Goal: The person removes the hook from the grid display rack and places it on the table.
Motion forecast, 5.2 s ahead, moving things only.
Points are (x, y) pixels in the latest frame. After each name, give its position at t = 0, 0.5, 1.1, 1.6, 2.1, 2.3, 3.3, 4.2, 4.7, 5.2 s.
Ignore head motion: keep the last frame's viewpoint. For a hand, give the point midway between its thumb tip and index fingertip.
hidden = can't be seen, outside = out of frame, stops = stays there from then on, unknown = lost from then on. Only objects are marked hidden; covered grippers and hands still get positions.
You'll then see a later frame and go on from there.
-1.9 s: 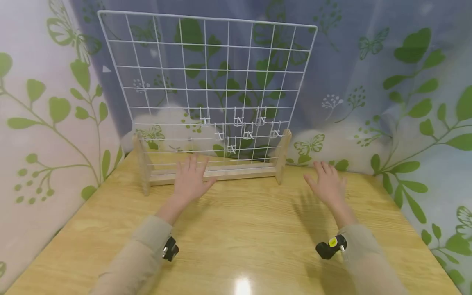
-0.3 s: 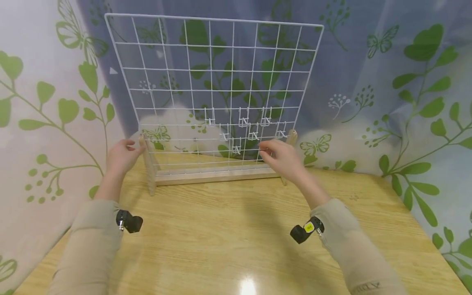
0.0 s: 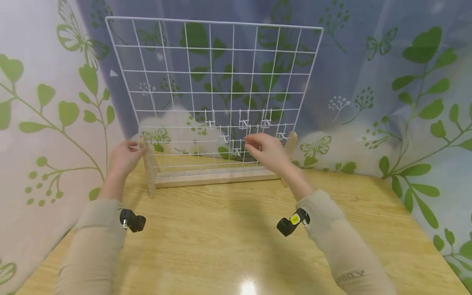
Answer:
white metal hook: (209, 122) (209, 122) (209, 122) (209, 123) (209, 122) (209, 122) (212, 120) (217, 138) (223, 154) (228, 169)
right hand: (245, 143) (227, 137) (216, 127) (212, 120) (211, 122) (211, 123) (214, 121) (219, 139) (225, 154) (232, 172)

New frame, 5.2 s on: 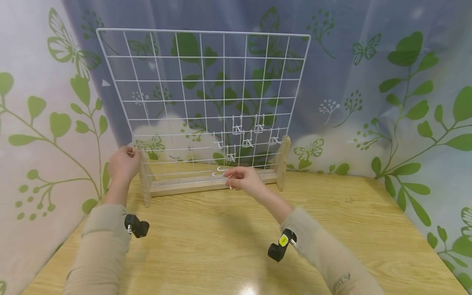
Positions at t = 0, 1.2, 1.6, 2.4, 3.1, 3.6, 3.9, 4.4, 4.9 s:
white metal hook: (223, 175) (227, 206) (225, 210) (226, 214) stops
right hand: (227, 177) (233, 205) (229, 209) (232, 205) (231, 170) (228, 159) (228, 149) (223, 140) (217, 141)

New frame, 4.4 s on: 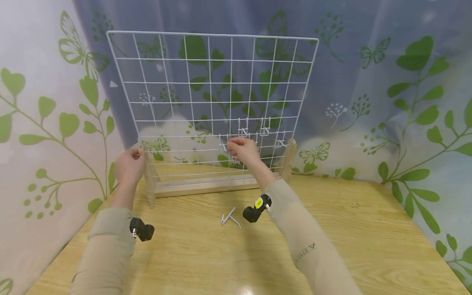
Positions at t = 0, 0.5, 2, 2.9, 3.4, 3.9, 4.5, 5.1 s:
white metal hook: (223, 145) (223, 146) (222, 140) (231, 157) (240, 170) (251, 182) (256, 195) (256, 205)
right hand: (229, 142) (223, 143) (222, 139) (232, 155) (242, 172) (252, 183) (258, 197) (258, 206)

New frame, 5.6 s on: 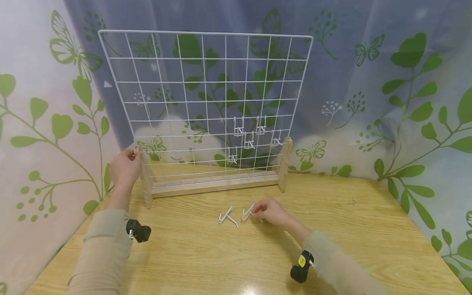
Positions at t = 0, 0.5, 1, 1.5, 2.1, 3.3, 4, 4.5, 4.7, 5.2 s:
right hand: (253, 211) (251, 212) (250, 214) (251, 213) (255, 200) (255, 187) (252, 161) (248, 145) (247, 139) (245, 131)

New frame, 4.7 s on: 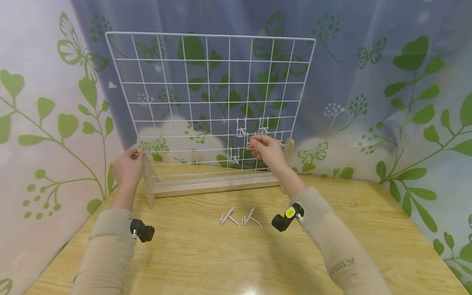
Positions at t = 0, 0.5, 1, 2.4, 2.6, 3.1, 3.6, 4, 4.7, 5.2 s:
white metal hook: (241, 131) (241, 131) (239, 131) (236, 129) (234, 130) (235, 137) (236, 148) (242, 163) (263, 184) (271, 195)
right hand: (250, 140) (248, 131) (241, 130) (235, 129) (234, 130) (235, 136) (238, 150) (244, 165) (265, 185) (274, 197)

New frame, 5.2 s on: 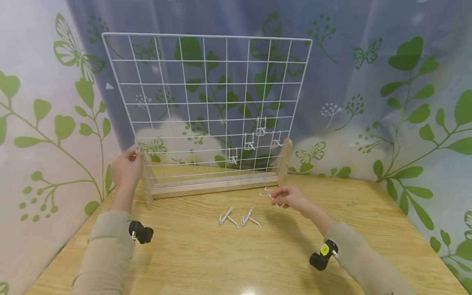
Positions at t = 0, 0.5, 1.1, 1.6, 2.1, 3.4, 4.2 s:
white metal hook: (270, 195) (273, 205) (271, 215) stops
right hand: (272, 197) (275, 206) (274, 214) (274, 215) (275, 214) (286, 176) (280, 153)

